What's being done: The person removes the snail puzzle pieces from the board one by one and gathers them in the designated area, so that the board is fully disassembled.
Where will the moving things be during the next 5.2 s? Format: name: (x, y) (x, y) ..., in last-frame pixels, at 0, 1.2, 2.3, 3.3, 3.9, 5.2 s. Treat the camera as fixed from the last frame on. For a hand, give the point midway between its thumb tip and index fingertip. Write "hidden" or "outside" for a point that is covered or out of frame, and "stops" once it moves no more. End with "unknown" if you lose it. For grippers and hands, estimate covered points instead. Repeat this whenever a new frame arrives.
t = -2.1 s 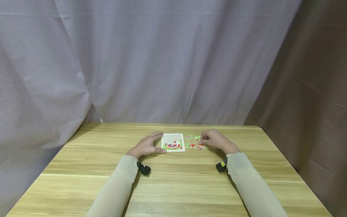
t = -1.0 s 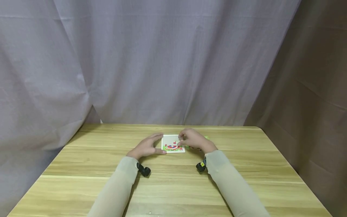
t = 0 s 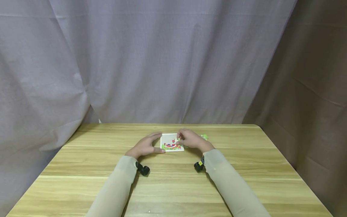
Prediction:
red, white and green puzzle piece: (177, 142) (177, 138) (208, 142) stops
right hand: (183, 141) (182, 138) (214, 140) (213, 143) (213, 143) (169, 145)

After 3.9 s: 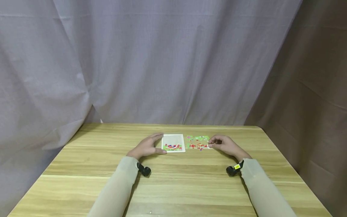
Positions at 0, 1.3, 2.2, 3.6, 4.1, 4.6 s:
green corner puzzle piece: (166, 148) (166, 147) (167, 146) (165, 144) (177, 146) (193, 152)
right hand: (214, 144) (171, 146) (171, 146) (170, 145) (180, 142) (196, 149)

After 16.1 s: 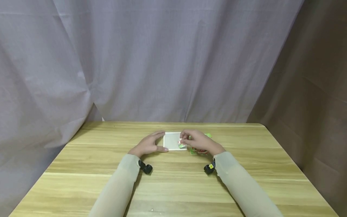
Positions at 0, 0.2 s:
red and green corner puzzle piece: (182, 144) (192, 143)
right hand: (187, 141) (197, 140)

